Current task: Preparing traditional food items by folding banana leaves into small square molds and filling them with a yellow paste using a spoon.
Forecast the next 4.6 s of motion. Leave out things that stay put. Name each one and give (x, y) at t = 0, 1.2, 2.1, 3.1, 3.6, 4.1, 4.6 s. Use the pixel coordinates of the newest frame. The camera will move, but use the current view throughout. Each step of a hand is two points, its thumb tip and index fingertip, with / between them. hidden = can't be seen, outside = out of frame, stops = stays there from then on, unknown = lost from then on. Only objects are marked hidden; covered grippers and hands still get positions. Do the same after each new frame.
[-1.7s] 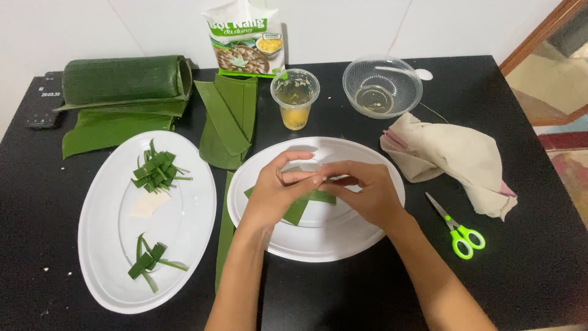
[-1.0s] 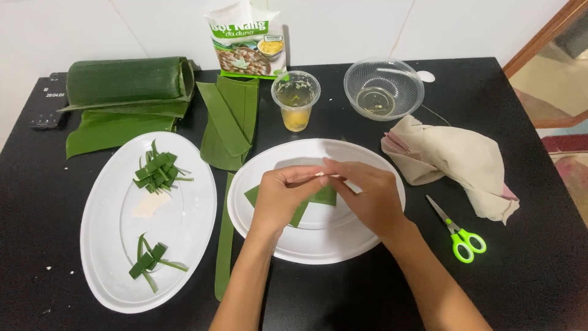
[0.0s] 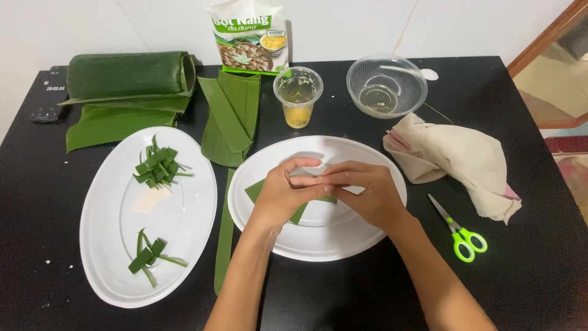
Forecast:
left hand: (331, 190)/(319, 165) (327, 177)/(320, 159) (332, 192)/(321, 165) (328, 176)/(322, 164) (331, 189)/(320, 164) (332, 190)/(321, 164) (328, 178)/(319, 165)
right hand: (325, 188)/(322, 180) (327, 180)/(322, 163) (326, 188)/(322, 181) (327, 178)/(323, 167) (327, 185)/(322, 175) (325, 187)/(321, 181) (331, 177)/(325, 168)

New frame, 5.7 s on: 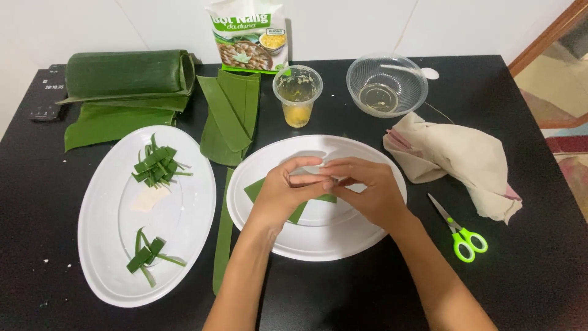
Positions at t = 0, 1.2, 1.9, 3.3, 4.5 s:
small white dough piece: hidden (326, 174) (324, 172) (324, 179) (320, 189)
left hand: (333, 188)/(321, 162) (327, 180)/(325, 169) (331, 175)/(323, 165) (329, 184)/(315, 164) (301, 191)/(313, 185)
right hand: (325, 186)/(321, 180) (332, 176)/(326, 169) (328, 178)/(322, 169) (329, 182)/(322, 175) (327, 188)/(322, 184)

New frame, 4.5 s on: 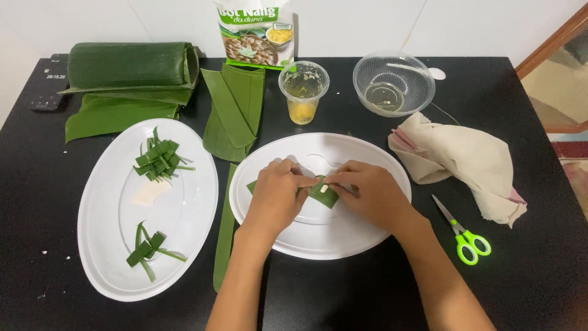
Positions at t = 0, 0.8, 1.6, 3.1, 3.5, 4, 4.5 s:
left hand: (305, 189)/(317, 183) (316, 206)/(320, 182) stops
right hand: (331, 186)/(326, 182) (342, 195)/(334, 190) (346, 195)/(333, 189) (342, 202)/(329, 198) (337, 201)/(324, 195) (335, 199)/(322, 195) (342, 197)/(329, 195)

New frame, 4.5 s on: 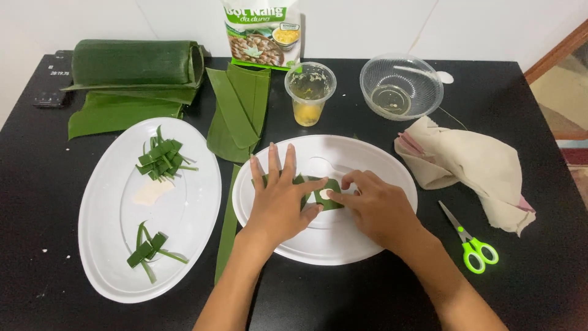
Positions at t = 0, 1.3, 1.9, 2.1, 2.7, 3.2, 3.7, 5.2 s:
clear plastic cup of yellow paste: (310, 94) (310, 94) (310, 94) (310, 94) (310, 94) (310, 94) (310, 94) (327, 179)
white plastic spoon: hidden hidden hidden hidden hidden (354, 173) (363, 122) (353, 182)
left hand: (319, 208)/(325, 183) (319, 208)/(324, 182) (319, 208)/(324, 183) (318, 208)/(324, 183) (318, 207)/(324, 183) (308, 185)/(313, 156) (314, 130)/(267, 70) (338, 198)/(332, 150)
right hand: (347, 200)/(333, 198) (339, 200)/(326, 202) (356, 194)/(338, 198) (352, 195)/(336, 201) (353, 193)/(337, 192) (367, 172)/(362, 166) (382, 130)/(375, 126) (360, 186)/(351, 186)

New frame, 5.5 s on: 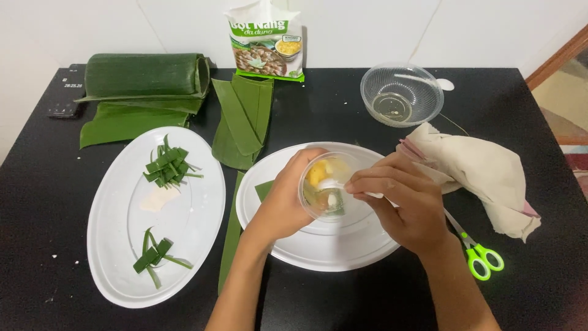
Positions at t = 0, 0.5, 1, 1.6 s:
white plastic spoon: (351, 188) (349, 189) (360, 178) (352, 181)
right hand: (354, 191)/(346, 192) (353, 187)/(345, 188) (373, 173)/(365, 172) (364, 172)/(358, 175)

